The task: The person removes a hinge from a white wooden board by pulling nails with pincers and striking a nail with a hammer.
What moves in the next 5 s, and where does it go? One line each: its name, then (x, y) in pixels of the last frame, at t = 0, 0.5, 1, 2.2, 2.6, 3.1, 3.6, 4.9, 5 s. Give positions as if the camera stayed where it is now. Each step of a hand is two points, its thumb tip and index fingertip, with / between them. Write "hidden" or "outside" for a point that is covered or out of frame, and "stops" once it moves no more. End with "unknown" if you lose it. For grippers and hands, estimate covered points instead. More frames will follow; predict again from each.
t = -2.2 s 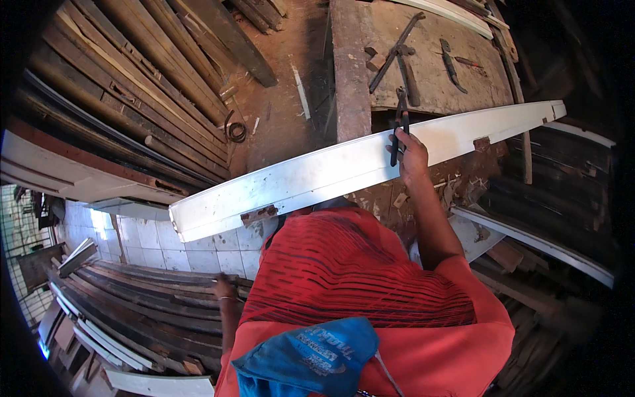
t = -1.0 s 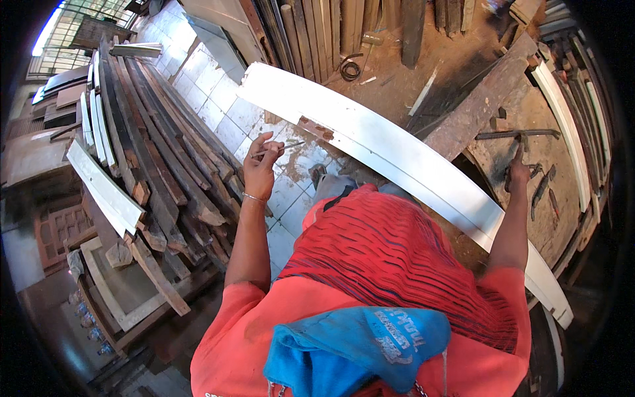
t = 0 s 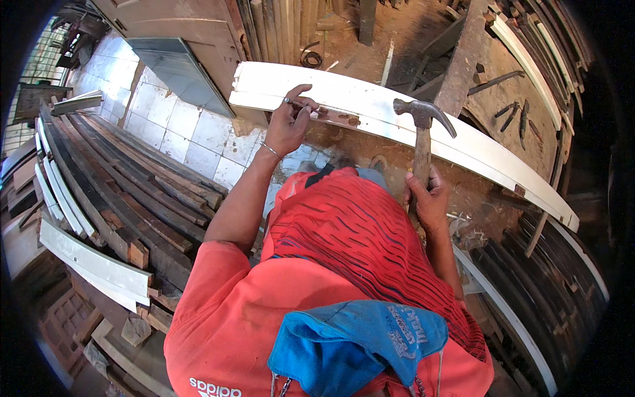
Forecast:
long white wooden board: (435, 134) (435, 134) (435, 134) (435, 134) (435, 134) (435, 134) (435, 134) (412, 118) (412, 119)
claw hammer with wooden handle: (423, 149) (413, 148) (394, 147) (377, 124) (347, 102) (345, 96) (351, 61) (422, 110) (421, 109)
long steel nail: (301, 105) (310, 103) (312, 102) (315, 97) (320, 102) (322, 103) (319, 98) hidden hidden
left hand: (307, 109)/(308, 87) (313, 106)/(316, 86) (316, 106)/(318, 85) (319, 104)/(324, 99) (324, 104)/(328, 98) (323, 108)/(329, 102) (323, 105)/(328, 100) (313, 105)/(310, 104) (313, 104)/(309, 105)
right hand: (408, 173)/(412, 170) (401, 180)/(404, 170) (391, 180)/(394, 168) (385, 159)/(390, 144) (371, 124)/(379, 98) (367, 122)/(383, 100) (376, 100)/(387, 88) (411, 128)/(428, 117) (409, 126)/(426, 114)

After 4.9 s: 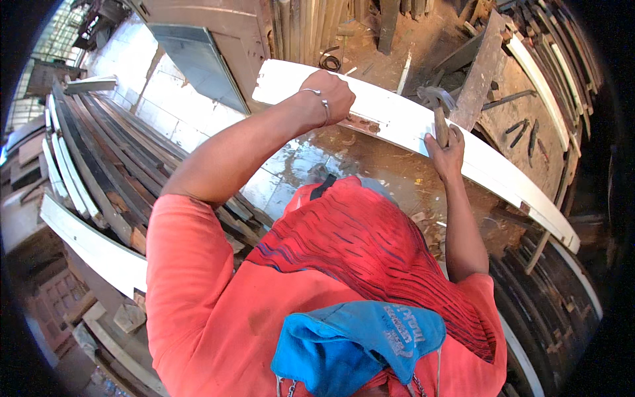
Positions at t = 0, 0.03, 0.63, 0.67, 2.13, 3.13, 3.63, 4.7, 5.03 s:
long white wooden board: (429, 129) (429, 130) (449, 137) (449, 137) (443, 141) stops
claw hammer with wooden handle: (440, 121) (438, 120) (423, 119) (423, 119) (429, 175) (443, 194) (444, 171) (498, 193) (567, 191)
long steel nail: hidden hidden (325, 118) (324, 119) (342, 117) (370, 103) (377, 109) stops
left hand: (338, 106)/(334, 105) (338, 105)/(333, 106) (319, 120)/(307, 122) (318, 121)/(307, 122) (337, 131)/(344, 122) (377, 109)/(374, 105) (375, 120)/(376, 111) stops
right hand: (427, 138)/(443, 129) (425, 136)/(441, 126) (415, 134)/(428, 122) (416, 134)/(429, 122) (404, 185)/(416, 184) (411, 200)/(420, 196) (417, 189)/(421, 184) (436, 180)/(437, 168) (537, 203)/(526, 167)

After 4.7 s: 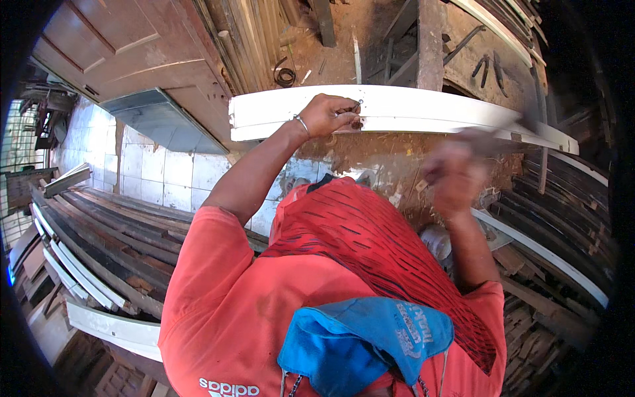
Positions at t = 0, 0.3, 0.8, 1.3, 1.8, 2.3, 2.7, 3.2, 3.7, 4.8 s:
long white wooden board: (425, 110) (425, 110) (425, 110) (417, 108) (402, 113) (405, 112) (408, 107) (407, 108) (403, 108) (418, 115)
claw hammer with wooden handle: (491, 139) (550, 116) (558, 158) (436, 103) (426, 95) (425, 95) (424, 93) (428, 92) (430, 92) (430, 124)
long steel nail: (357, 106) (353, 106) (356, 106) (349, 110) (359, 109) (371, 116) (253, 114) (299, 123) (312, 119) (306, 124)
left hand: (354, 117)/(354, 111) (351, 119)/(350, 112) (353, 119)/(352, 114) (352, 80)/(356, 99) (374, 96)/(369, 114) (387, 111)/(371, 122) (267, 104)/(267, 111) (305, 117)/(307, 112) (304, 111)/(305, 103) (307, 122)/(304, 109)
right hand: (434, 151)/(429, 140) (530, 138)/(508, 110) (502, 148)/(484, 131) (421, 115)/(425, 118) (416, 110)/(428, 96) (415, 109)/(428, 97) (414, 109)/(427, 97) (418, 105)/(431, 94) (420, 104)/(433, 92) (410, 141)/(417, 122)

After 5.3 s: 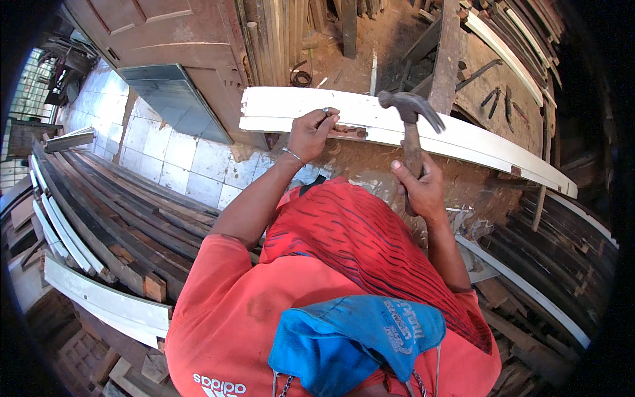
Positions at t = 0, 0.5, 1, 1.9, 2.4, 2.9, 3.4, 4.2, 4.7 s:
claw hammer with wooden handle: (412, 142) (394, 149) (393, 148) (416, 109) (383, 124) (382, 114) (384, 114) (396, 107) (410, 120)
long steel nail: (324, 116) (319, 121) (323, 118) (337, 121) (334, 121) (331, 120) (330, 119) (328, 123) hidden
left hand: (334, 118)/(333, 114) (321, 121)/(320, 118) (328, 117)/(326, 115) (345, 122)/(345, 115) (345, 124)/(346, 123) (339, 122)/(338, 119) (339, 124)/(339, 119) (338, 125)/(330, 124) (329, 128)/(322, 127)
right hand: (394, 165)/(400, 151) (388, 170)/(390, 157) (386, 166)/(387, 158) (399, 135)/(397, 111) (392, 147)/(399, 135) (387, 130)/(400, 126) (394, 136)/(399, 131) (392, 134)/(402, 141) (398, 131)/(408, 116)

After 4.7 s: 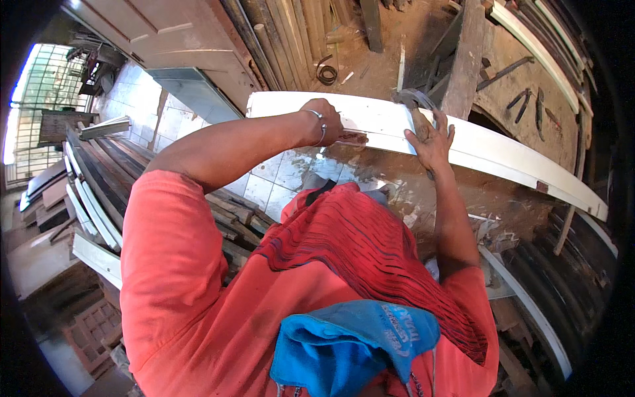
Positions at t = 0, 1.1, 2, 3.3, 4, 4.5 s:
claw hammer with wooden handle: (421, 122) (418, 124) (426, 125) (417, 116) (439, 125) (440, 195)
long steel nail: hidden (325, 134) (320, 136) (325, 142) (327, 155) (381, 150)
left hand: (325, 132)/(321, 130) (315, 136)/(303, 135) (313, 143)/(307, 142) (317, 153)/(313, 146) (324, 149)/(329, 149) (375, 140)/(386, 145)
right hand: (407, 134)/(421, 117) (405, 135)/(418, 116) (411, 134)/(427, 119) (405, 129)/(420, 114) (420, 133)/(436, 120) (418, 200)/(428, 187)

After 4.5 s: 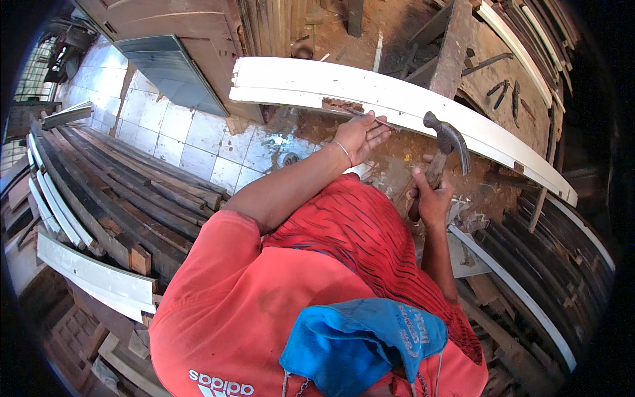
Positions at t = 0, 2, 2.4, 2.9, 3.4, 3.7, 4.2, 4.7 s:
claw hammer with wooden handle: (437, 166) (432, 121) (431, 115) (445, 117) (449, 130) (443, 137) (441, 96) (435, 103)
long steel nail: (377, 121) (362, 97) (362, 94) (365, 91) (366, 92) (366, 99) hidden hidden
left hand: (370, 112)/(379, 118) (362, 105)/(366, 92) (362, 102)/(365, 98) (359, 105)/(363, 99) (366, 98)/(365, 98) (386, 68)/(388, 88) (403, 114)/(401, 112) (409, 111)/(403, 97)
right hand: (416, 170)/(424, 158) (430, 142)/(422, 133) (433, 134)/(421, 140) (444, 143)/(431, 153) (428, 139)/(427, 152) (425, 139)/(425, 145) (434, 102)/(441, 93) (427, 109)/(435, 98)

